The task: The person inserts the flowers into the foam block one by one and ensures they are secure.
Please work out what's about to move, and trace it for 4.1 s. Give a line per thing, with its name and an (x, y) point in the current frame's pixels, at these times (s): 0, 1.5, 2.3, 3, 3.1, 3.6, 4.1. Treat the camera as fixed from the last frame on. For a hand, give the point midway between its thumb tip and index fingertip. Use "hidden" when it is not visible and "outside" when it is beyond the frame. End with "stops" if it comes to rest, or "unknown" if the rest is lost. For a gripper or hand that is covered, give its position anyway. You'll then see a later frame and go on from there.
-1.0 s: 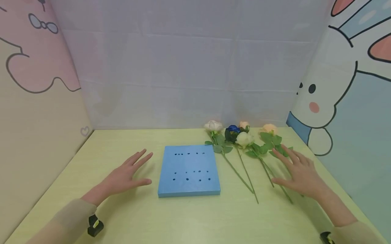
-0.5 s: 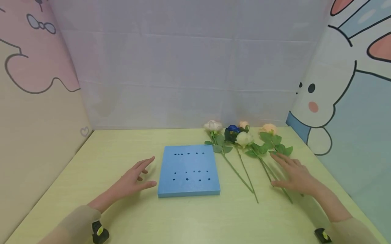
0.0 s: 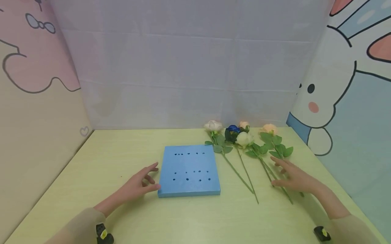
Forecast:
cream yellow rose: (258, 155) (258, 155) (258, 155) (256, 155) (256, 155) (257, 146) (245, 123)
right hand: (270, 169) (267, 172) (267, 172) (270, 175) (269, 176) (268, 171) (248, 153)

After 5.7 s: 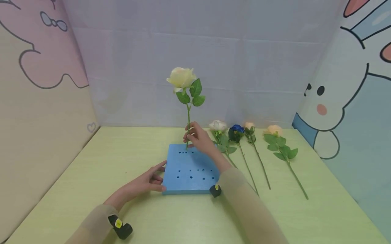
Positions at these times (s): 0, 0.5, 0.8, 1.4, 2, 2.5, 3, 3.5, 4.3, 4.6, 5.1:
cream yellow rose: (188, 104) (182, 104) (182, 107) (181, 112) (177, 114) (177, 117) stops
right hand: (185, 132) (180, 133) (181, 135) (182, 139) (181, 143) (182, 146) stops

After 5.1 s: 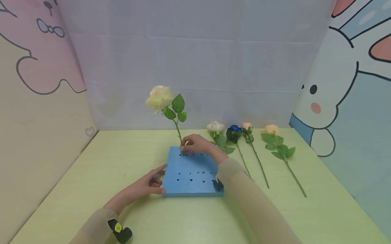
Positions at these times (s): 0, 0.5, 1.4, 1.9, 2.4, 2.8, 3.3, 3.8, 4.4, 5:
pale pink rose: (224, 152) (224, 152) (224, 152) (224, 152) (224, 152) (224, 152) (226, 155) (225, 155) (226, 143) (222, 130)
right hand: (180, 149) (183, 140) (215, 138) (225, 149) (233, 162) (237, 172) (237, 175) (236, 175) (238, 168) (234, 157)

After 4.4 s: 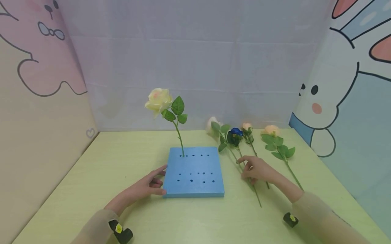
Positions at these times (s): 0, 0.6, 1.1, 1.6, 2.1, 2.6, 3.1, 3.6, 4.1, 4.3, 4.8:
pale pink rose: (226, 144) (222, 130) (217, 114) (214, 106) (208, 103) (206, 104) (206, 107) (204, 110) stops
right hand: (238, 169) (234, 158) (224, 148) (215, 142) (209, 139) (207, 140) (206, 142) (205, 146) (206, 148) stops

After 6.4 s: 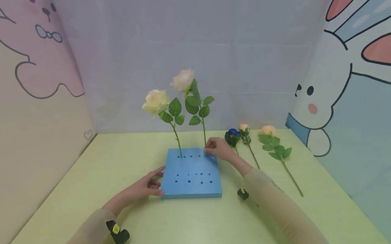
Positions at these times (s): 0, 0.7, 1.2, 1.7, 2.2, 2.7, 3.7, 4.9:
right hand: (204, 150) (216, 137) (236, 134) (255, 143) (269, 146) (278, 154) (283, 166) (281, 170)

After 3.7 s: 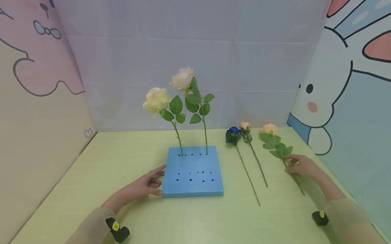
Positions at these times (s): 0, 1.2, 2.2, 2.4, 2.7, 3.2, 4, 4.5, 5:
large peach rose: (280, 155) (279, 156) (274, 141) (269, 134) (257, 126) (237, 120) (204, 118) (194, 123) (183, 127)
right hand: (284, 164) (282, 168) (276, 164) (269, 159) (254, 155) (232, 154) (201, 155) (189, 158) (180, 161)

